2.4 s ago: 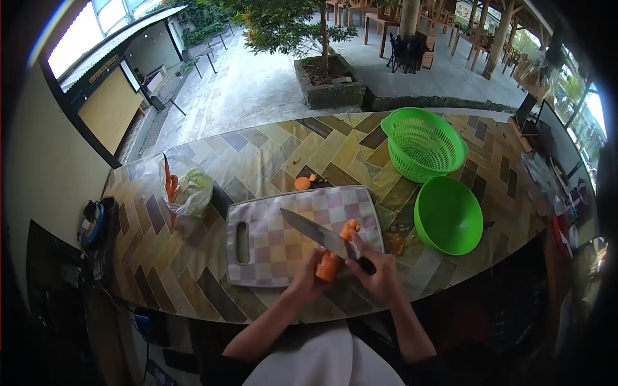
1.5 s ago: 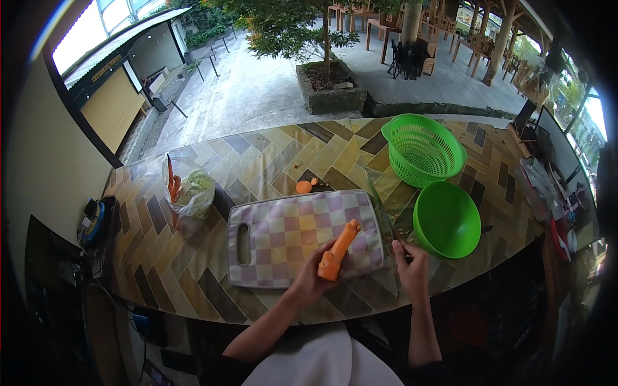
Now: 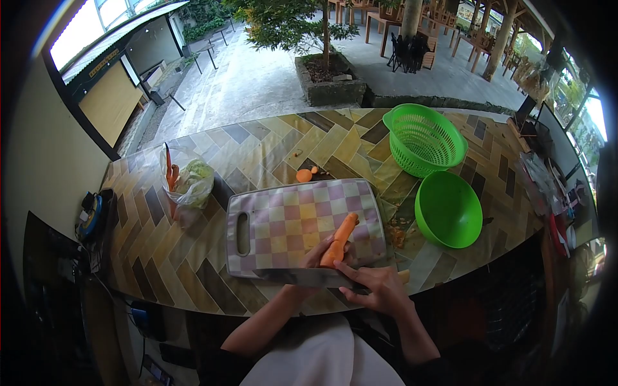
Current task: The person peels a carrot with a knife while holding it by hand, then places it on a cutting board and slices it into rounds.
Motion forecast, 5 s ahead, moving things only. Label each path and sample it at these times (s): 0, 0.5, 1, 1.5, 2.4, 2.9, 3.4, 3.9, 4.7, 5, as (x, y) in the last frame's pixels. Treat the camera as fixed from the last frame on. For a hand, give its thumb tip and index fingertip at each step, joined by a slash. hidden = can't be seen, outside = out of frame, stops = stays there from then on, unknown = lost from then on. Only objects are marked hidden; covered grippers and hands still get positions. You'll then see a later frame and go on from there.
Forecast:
peeled carrot: (339, 241) (341, 243) (346, 246) (345, 246) (344, 247) (347, 247) stops
left hand: (330, 236)/(349, 240) (332, 238)/(350, 243) (334, 242)/(354, 251) (332, 242)/(354, 247) (333, 240)/(353, 246) (335, 243)/(354, 249) (336, 242)/(355, 251) (335, 243)/(355, 250) (334, 244)/(356, 243) (333, 246)/(354, 245)

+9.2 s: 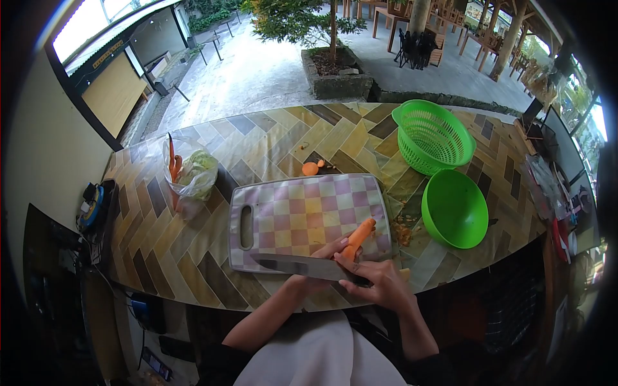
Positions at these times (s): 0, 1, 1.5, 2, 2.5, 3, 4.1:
peeled carrot: (354, 242) (340, 227) (333, 226) (329, 226) (328, 225) (332, 228) (337, 232)
large kitchen knife: (323, 269) (415, 224) (330, 276) (321, 267) (318, 265) (321, 272) (329, 275)
left hand: (344, 240)/(362, 236) (329, 227)/(348, 221) (329, 222)/(343, 216) (326, 223)/(340, 216) (326, 224)/(337, 217) (329, 226)/(346, 221) (324, 226)/(350, 217)
right hand: (344, 287)/(338, 256) (420, 238)/(410, 250) (345, 292)/(352, 253) (338, 285)/(344, 251) (334, 284)/(334, 255) (341, 289)/(337, 260) (347, 290)/(341, 252)

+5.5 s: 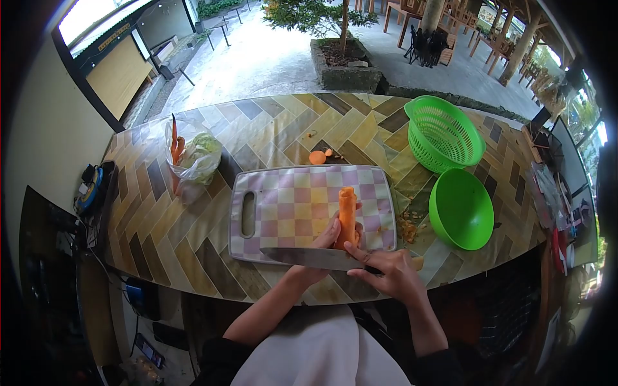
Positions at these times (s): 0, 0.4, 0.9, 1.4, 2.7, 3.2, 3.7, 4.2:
peeled carrot: (347, 222) (347, 222) (349, 223) (347, 223) (354, 226) stops
large kitchen knife: (334, 260) (334, 262) (333, 260) (335, 262) (341, 256) (341, 246) (341, 252) (341, 246)
right hand: (352, 276)/(349, 244) (352, 279)/(349, 241) (351, 277)/(348, 241) (352, 276)/(355, 233) (357, 272)/(355, 230) (358, 267)/(356, 230) stops

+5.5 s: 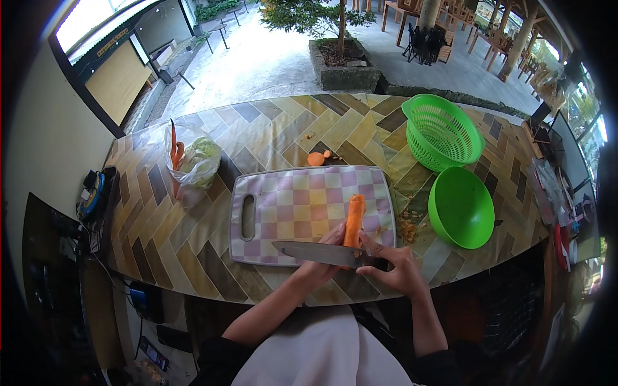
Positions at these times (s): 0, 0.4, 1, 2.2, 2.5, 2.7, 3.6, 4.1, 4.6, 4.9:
peeled carrot: (353, 230) (353, 233) (354, 233) (354, 235) (354, 231) (357, 232) (356, 234) (362, 240) stops
large kitchen knife: (341, 256) (338, 250) (340, 253) (339, 241) (342, 248) (343, 253) (352, 236) (354, 240) (355, 232) (360, 219)
left hand: (339, 226)/(356, 220) (341, 227)/(359, 219) (340, 227)/(359, 223) (337, 231)/(352, 231) (342, 228)/(355, 221) (345, 229)/(357, 220) (347, 235)/(353, 221) (355, 242)/(360, 220) (353, 245)/(363, 246) (357, 237)/(369, 236)
right hand: (358, 272)/(362, 233) (354, 270)/(355, 234) (356, 273)/(357, 238) (357, 265)/(359, 235) (360, 267)/(364, 232) (358, 271)/(361, 232) (364, 261)/(371, 225) (369, 261)/(380, 219) (370, 254)/(378, 218) (373, 247)/(381, 215)

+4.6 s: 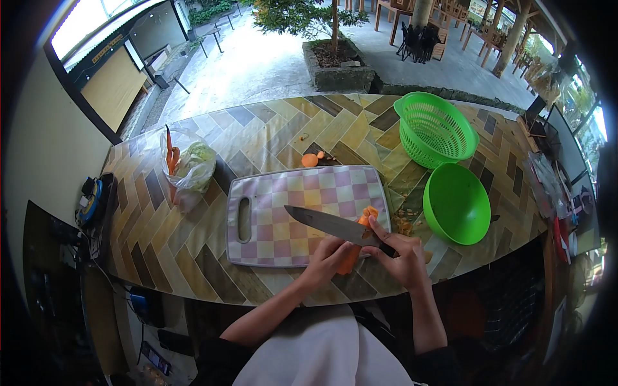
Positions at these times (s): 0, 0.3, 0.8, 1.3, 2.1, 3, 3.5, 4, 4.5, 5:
large kitchen knife: (350, 232) (354, 218) (348, 232) (347, 220) (354, 234) (353, 230) (352, 227) (346, 240) (359, 220) (355, 229)

